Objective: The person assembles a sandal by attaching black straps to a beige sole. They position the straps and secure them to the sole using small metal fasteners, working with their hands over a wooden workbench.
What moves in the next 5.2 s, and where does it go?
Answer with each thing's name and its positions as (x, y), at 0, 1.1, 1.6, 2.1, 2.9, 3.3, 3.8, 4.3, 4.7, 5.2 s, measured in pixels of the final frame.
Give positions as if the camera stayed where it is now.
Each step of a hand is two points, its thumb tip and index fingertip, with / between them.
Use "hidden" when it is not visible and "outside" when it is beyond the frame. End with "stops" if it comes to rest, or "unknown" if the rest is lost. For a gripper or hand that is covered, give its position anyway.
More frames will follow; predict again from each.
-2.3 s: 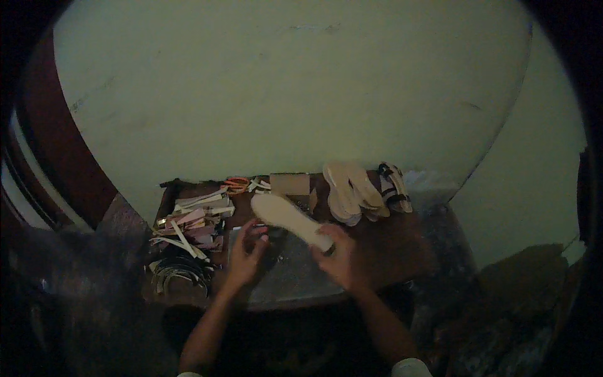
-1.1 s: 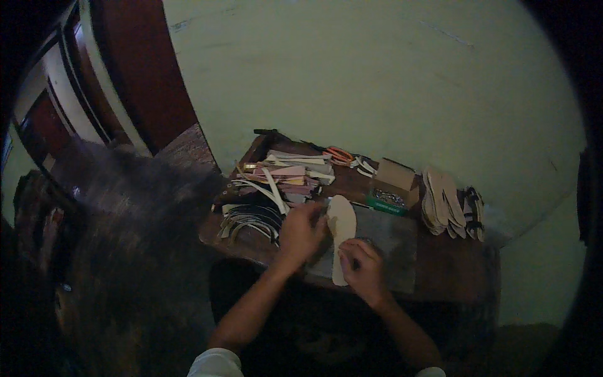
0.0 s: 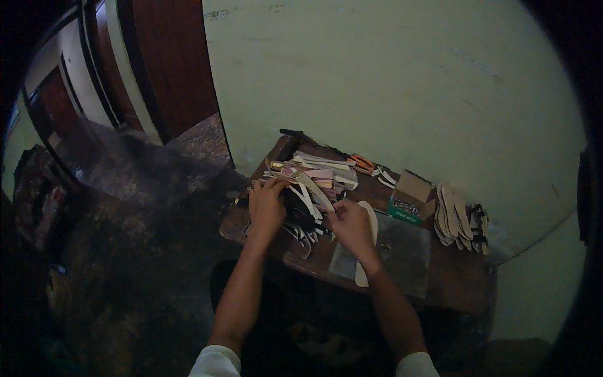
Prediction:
beige sandal sole: (368, 236) (368, 236) (368, 236) (364, 244) (384, 280) (391, 272) (400, 260) (389, 226) (407, 235) (413, 235)
black sandal strap: (280, 181) (379, 257) (379, 247) (407, 239) (389, 238) (396, 240) (420, 232) (384, 251) (391, 248) (398, 238)
bunch of beige-backed straps: (314, 190) (432, 229) (445, 236) stops
left hand: (280, 199)/(286, 185) (388, 240)/(381, 231) (373, 227)/(368, 226) (353, 220)/(345, 200) (383, 249)/(379, 232) (387, 250)/(386, 230) (385, 276)/(385, 266) (382, 256)/(380, 237) (389, 254)/(386, 242) (387, 256)/(384, 235)
right hand: (331, 213)/(335, 207) (412, 254)/(417, 253) (384, 258)/(389, 245) (406, 248)/(407, 242) (396, 261)/(398, 248) (400, 257)/(404, 244) (417, 251)/(419, 244) (388, 266)/(395, 251) (390, 263)/(395, 250) (392, 266)/(390, 263)

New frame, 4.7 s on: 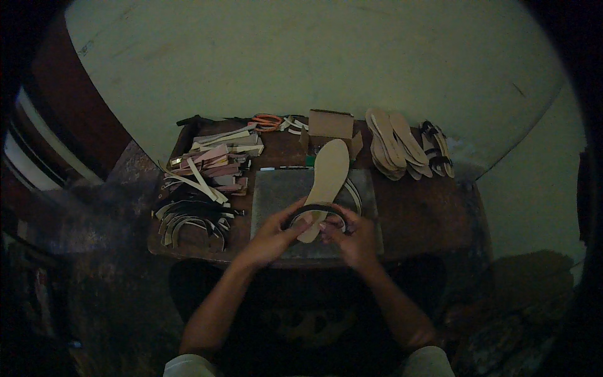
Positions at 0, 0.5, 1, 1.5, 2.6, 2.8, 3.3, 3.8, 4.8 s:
beige sandal sole: (325, 188) (336, 187) (335, 189) (333, 186) (337, 185) (341, 183) (323, 175) (327, 176) (315, 182)
black sandal strap: (317, 207) (322, 192) (321, 201) (330, 206) (293, 194) (289, 194) (310, 196) (313, 201) (314, 204)
left hand: (311, 218)/(311, 202) (310, 220)/(302, 195) (290, 216)/(288, 206) (300, 226)/(304, 213) (300, 216)/(305, 212) (301, 216)/(304, 212) (300, 214)/(296, 207) (299, 212)/(297, 202) (303, 218)/(304, 213)
right hand: (322, 226)/(326, 207) (324, 229)/(322, 225) (322, 232)/(321, 226) (330, 225)/(328, 220) (327, 225)/(324, 220) (328, 224)/(325, 220) (326, 223)/(352, 189) (337, 220)/(342, 201) (326, 223)/(330, 208)

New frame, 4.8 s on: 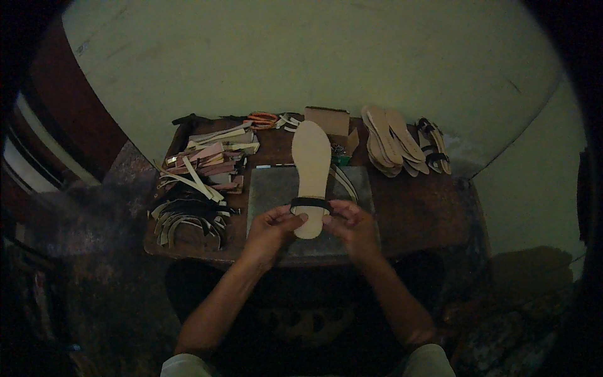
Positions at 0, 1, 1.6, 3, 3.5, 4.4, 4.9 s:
beige sandal sole: (312, 177) (304, 169) (312, 177) (315, 180) (323, 176) (318, 172) (291, 163)
black sandal strap: (311, 202) (307, 203) (312, 204) (308, 209) (311, 211) (303, 201) (279, 187)
left hand: (300, 216)/(301, 211) (294, 208)/(291, 206) (299, 210)/(302, 211) (299, 213)/(299, 213) (308, 218)/(307, 214) (296, 206)/(296, 206) (273, 194)/(273, 191)

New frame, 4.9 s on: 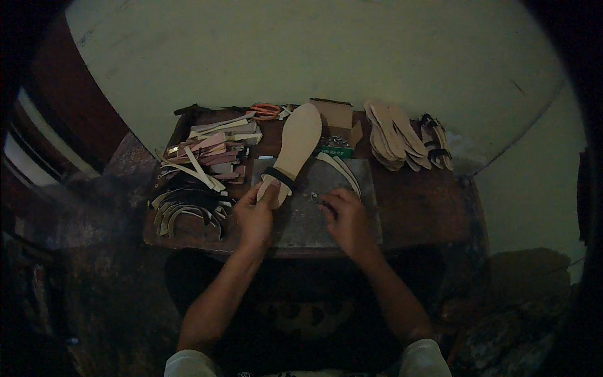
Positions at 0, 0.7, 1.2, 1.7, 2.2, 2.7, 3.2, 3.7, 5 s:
beige sandal sole: (293, 154) (305, 161) (338, 188) (341, 189) (343, 192) (342, 192) stops
black sandal strap: (280, 177) (291, 180) (319, 203) (321, 207) stops
left hand: (274, 184)/(274, 182) (282, 185)/(277, 184) (308, 204)/(304, 199) (312, 208)/(308, 200) stops
right hand: (324, 208)/(324, 198) (321, 189)/(324, 185) (333, 204)/(330, 197) (334, 208)/(330, 201) (330, 211)/(328, 200) (331, 209)/(329, 199) (329, 208)/(327, 198) (334, 204)/(330, 195) (331, 209)/(333, 196)

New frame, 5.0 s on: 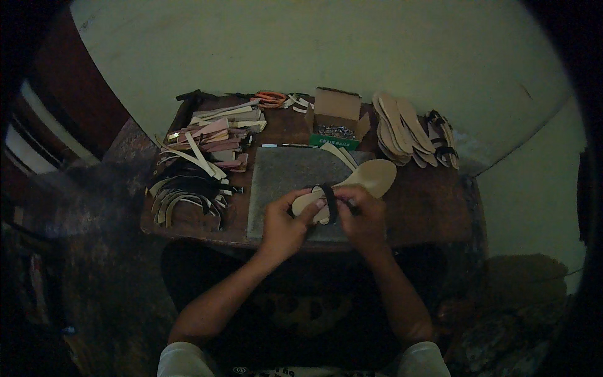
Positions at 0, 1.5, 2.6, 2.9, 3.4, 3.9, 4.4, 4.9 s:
beige sandal sole: (345, 187) (352, 195) (356, 195) (355, 195) (355, 193) (321, 157) (302, 142) (309, 146)
black sandal strap: (330, 202) (339, 206) (341, 213) (340, 212) (340, 212) (293, 176) (278, 167) (285, 170)
left hand: (321, 204)/(315, 195) (327, 213)/(323, 197) (331, 214)/(324, 207) (331, 214)/(324, 206) (329, 214)/(324, 204) (285, 177)/(280, 168) (272, 173)/(264, 164) (279, 175)/(273, 167)
right hand: (337, 202)/(340, 189) (343, 201)/(341, 182) (346, 203)/(338, 195) (343, 205)/(338, 196) (346, 208)/(339, 196) (344, 190)/(346, 173) (326, 192)/(324, 182) (325, 187)/(324, 179)

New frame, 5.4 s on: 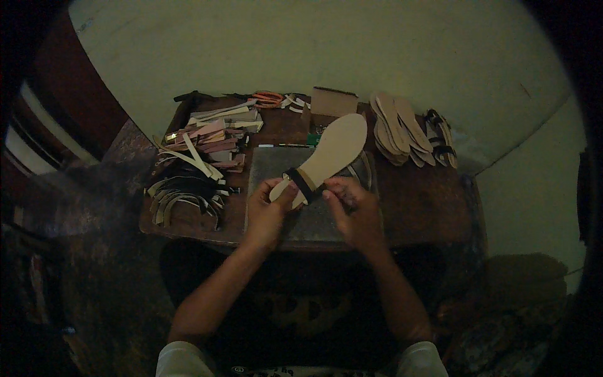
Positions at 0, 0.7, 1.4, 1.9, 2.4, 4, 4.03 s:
beige sandal sole: (323, 160) (331, 178) (332, 178) (333, 178) (333, 179) (339, 176) (339, 175)
black sandal strap: (301, 185) (319, 195) (321, 195) (322, 194) (321, 195) (315, 198) (315, 197)
left hand: (293, 185)/(290, 183) (309, 195)/(301, 189) stops
right hand: (328, 195)/(328, 186) (326, 212)/(318, 205) (331, 214)/(324, 208) (328, 215)/(329, 206) (327, 213)/(329, 206) (322, 208)/(315, 202) (322, 206)/(316, 202)

